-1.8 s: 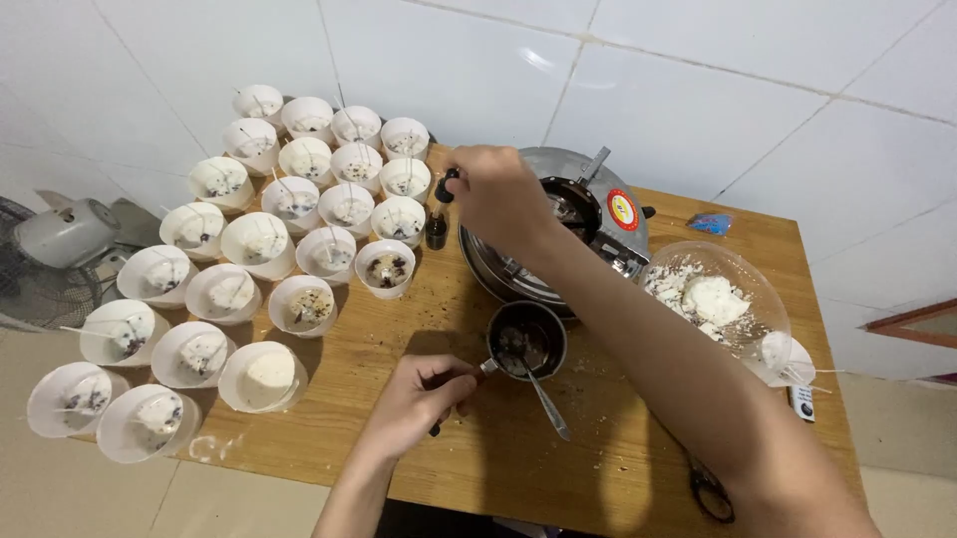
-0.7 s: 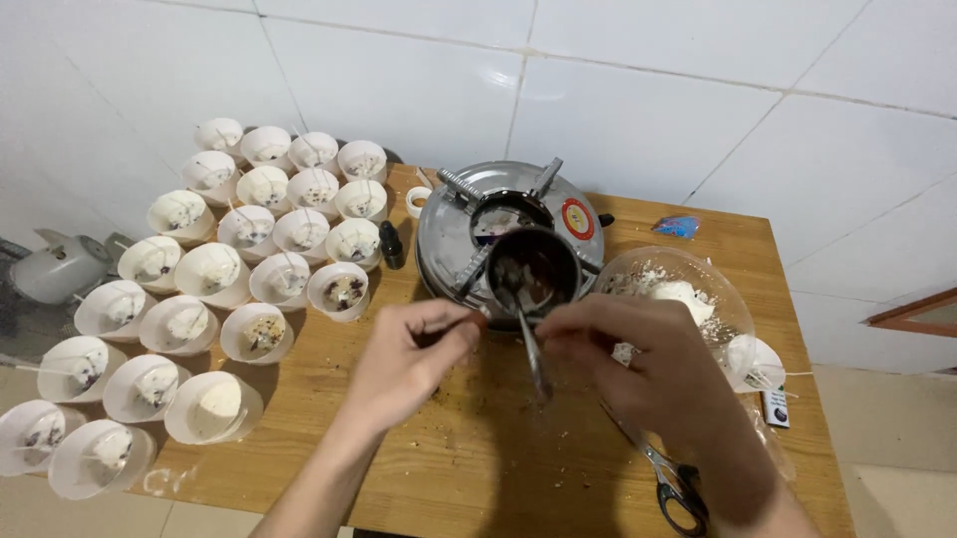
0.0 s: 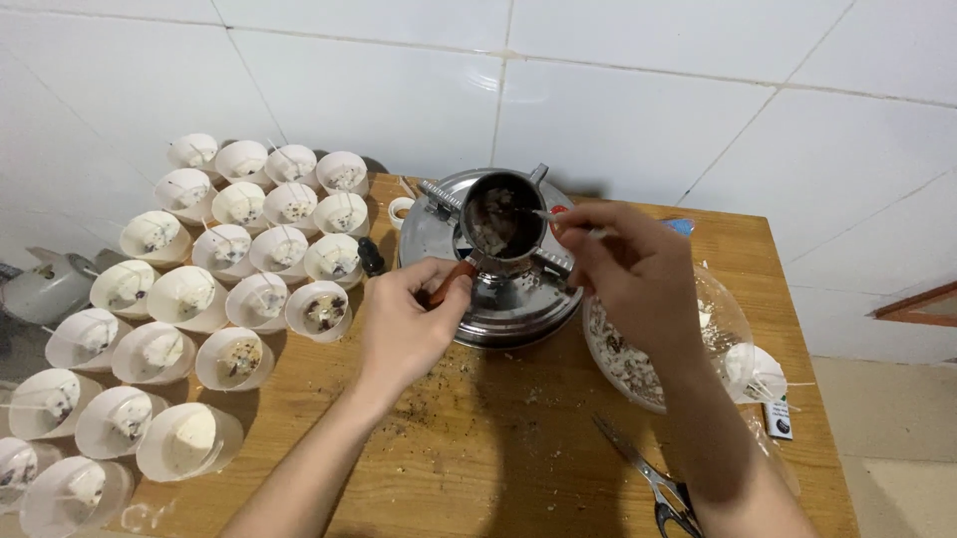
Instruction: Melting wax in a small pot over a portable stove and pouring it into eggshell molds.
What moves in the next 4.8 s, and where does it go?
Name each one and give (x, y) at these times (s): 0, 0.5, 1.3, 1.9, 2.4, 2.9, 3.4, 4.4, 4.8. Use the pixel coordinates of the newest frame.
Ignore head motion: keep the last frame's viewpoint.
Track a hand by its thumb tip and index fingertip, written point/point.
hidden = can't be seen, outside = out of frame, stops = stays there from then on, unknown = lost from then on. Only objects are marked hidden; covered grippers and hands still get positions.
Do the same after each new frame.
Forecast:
small steel pot with wooden handle: (504, 218) (494, 227) (495, 234) stops
metal spoon: (538, 212) (535, 230) (539, 224) (524, 256) (521, 254) (527, 244) (548, 223) (546, 233) (539, 245)
left hand: (462, 287)/(473, 286) (461, 304)/(459, 292) (466, 306)/(461, 301) stops
right hand: (568, 240)/(560, 220) (575, 224)/(549, 217) (575, 224)/(557, 223) (551, 248)/(533, 250) (560, 244)/(538, 248) (559, 246)/(539, 243) (576, 228)/(562, 230) (571, 232)/(556, 233) (567, 243)/(550, 249)

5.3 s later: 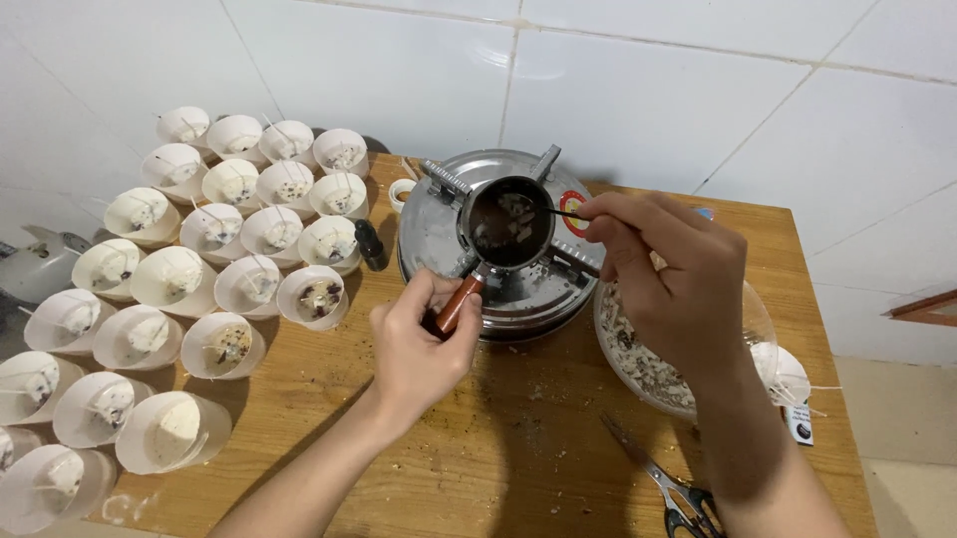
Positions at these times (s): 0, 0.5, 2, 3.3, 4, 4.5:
small steel pot with wooden handle: (510, 221) (510, 223) (511, 224) (494, 191) stops
metal spoon: (559, 212) (556, 235) (553, 229) (555, 191) stops
left hand: (478, 299)/(472, 294) (477, 300)/(471, 295) (480, 301)/(474, 298) (444, 236)/(444, 246) stops
right hand: (598, 215)/(579, 215) (586, 228)/(570, 228) (589, 225)/(568, 228) (610, 200)/(588, 191) stops

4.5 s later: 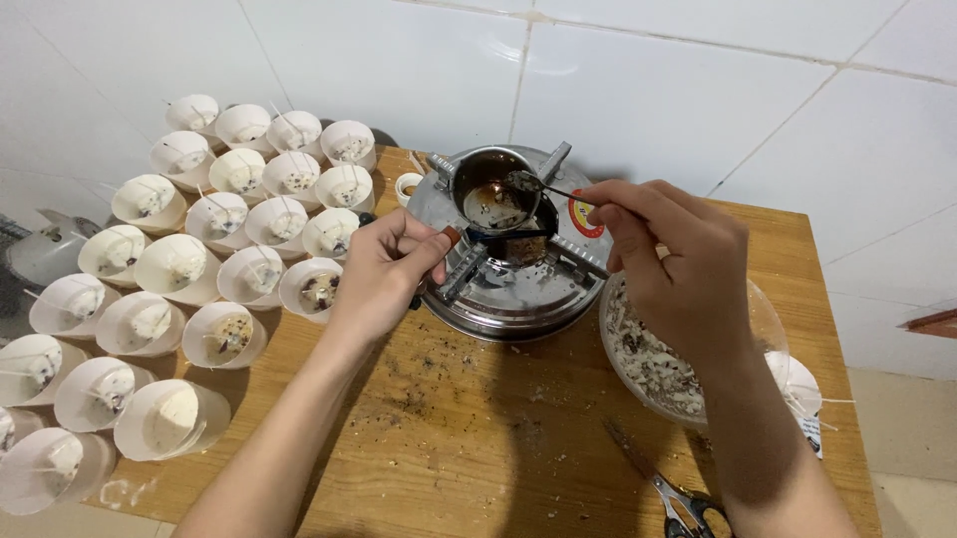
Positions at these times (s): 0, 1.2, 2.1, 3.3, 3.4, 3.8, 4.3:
metal spoon: (556, 190) (550, 217) (548, 223) (555, 193) (552, 186) (540, 206) (557, 200)
left hand: (445, 236)/(449, 246) (467, 262)/(462, 261) stops
right hand: (610, 202)/(591, 192) (582, 216)/(563, 215) (585, 223)/(563, 224) (591, 220)/(575, 216) (597, 214)/(575, 202) (584, 225)/(558, 210) (601, 215)/(581, 208)

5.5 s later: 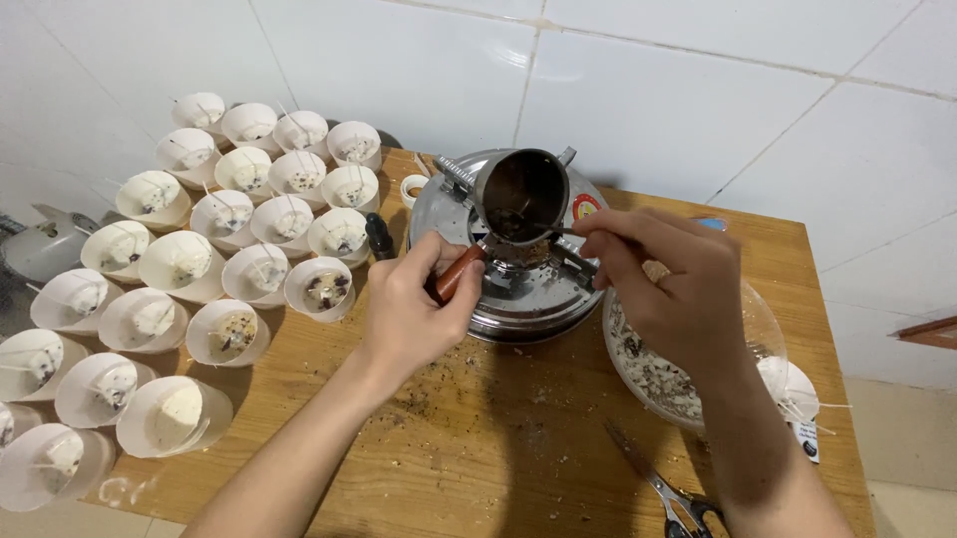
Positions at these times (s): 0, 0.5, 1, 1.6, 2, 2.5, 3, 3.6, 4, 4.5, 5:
metal spoon: (555, 229) (560, 222) (567, 218) (566, 219) (567, 219) (555, 228) (562, 225) (566, 220) (564, 219) (559, 226) (568, 206)
right hand: (599, 232)/(580, 229) (597, 225)/(581, 222) (609, 216)/(591, 215) (606, 220)/(589, 218) (607, 222)/(590, 216) (599, 222)/(578, 230) (605, 221)/(584, 229) (609, 223)/(586, 225) (610, 222)/(583, 226) (592, 233)/(577, 239) (616, 212)/(593, 215)

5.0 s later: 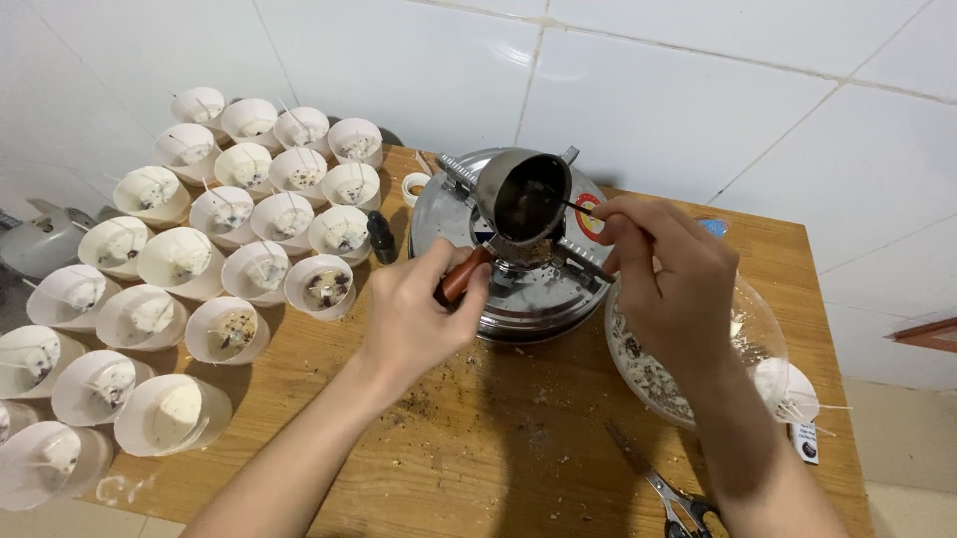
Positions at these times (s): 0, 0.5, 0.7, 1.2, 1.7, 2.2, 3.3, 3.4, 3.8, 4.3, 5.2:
metal spoon: (573, 206) (567, 220) (570, 202) (581, 190) (570, 218) (587, 195) (564, 200) (561, 197) (567, 213) (585, 191) (571, 199)
right hand: (621, 212)/(598, 215) (624, 213)/(601, 215) (642, 202)/(614, 199) (646, 201)/(616, 196) (633, 212)/(605, 210) (658, 199)/(622, 195) (630, 213)/(600, 208) (617, 219)/(588, 214) (641, 207)/(617, 209) (667, 199)/(635, 214) (654, 195)/(617, 195)

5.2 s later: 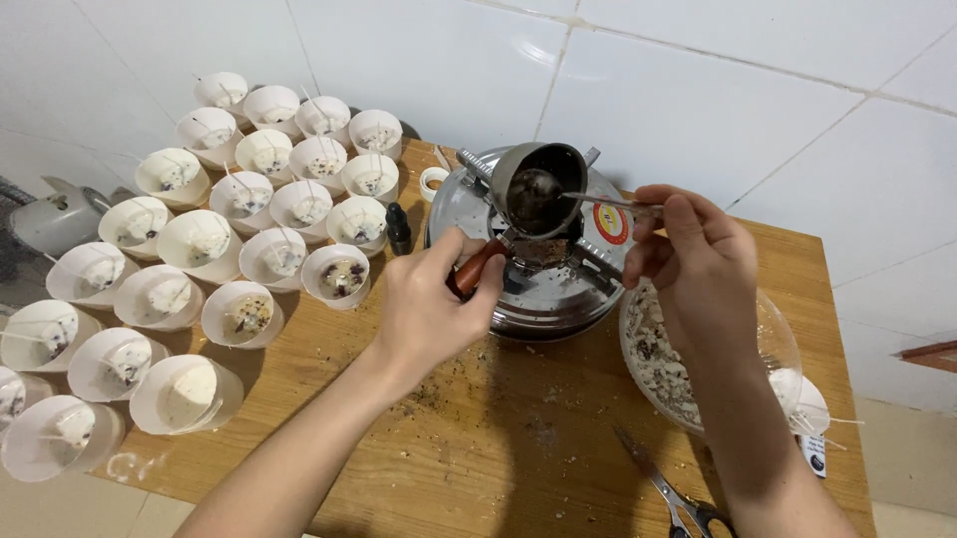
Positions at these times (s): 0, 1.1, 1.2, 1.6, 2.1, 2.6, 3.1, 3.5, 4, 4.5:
small steel pot with wooden handle: (541, 190) (550, 199) (554, 202) (564, 210) (563, 209) (567, 213) (550, 200) (558, 204) stops
metal spoon: (594, 199) (591, 226) (598, 224) (599, 222) (619, 218) (611, 216) (606, 221) (617, 198) (654, 184) (619, 205)
right hand: (679, 199)/(641, 197) (631, 228)/(611, 226) (644, 219)/(614, 223) (652, 217)/(618, 235) (679, 212)/(649, 237) (657, 221)/(624, 228) (671, 205)/(640, 215) (705, 193)/(669, 197) (771, 194)/(715, 200) (662, 220)/(634, 226)

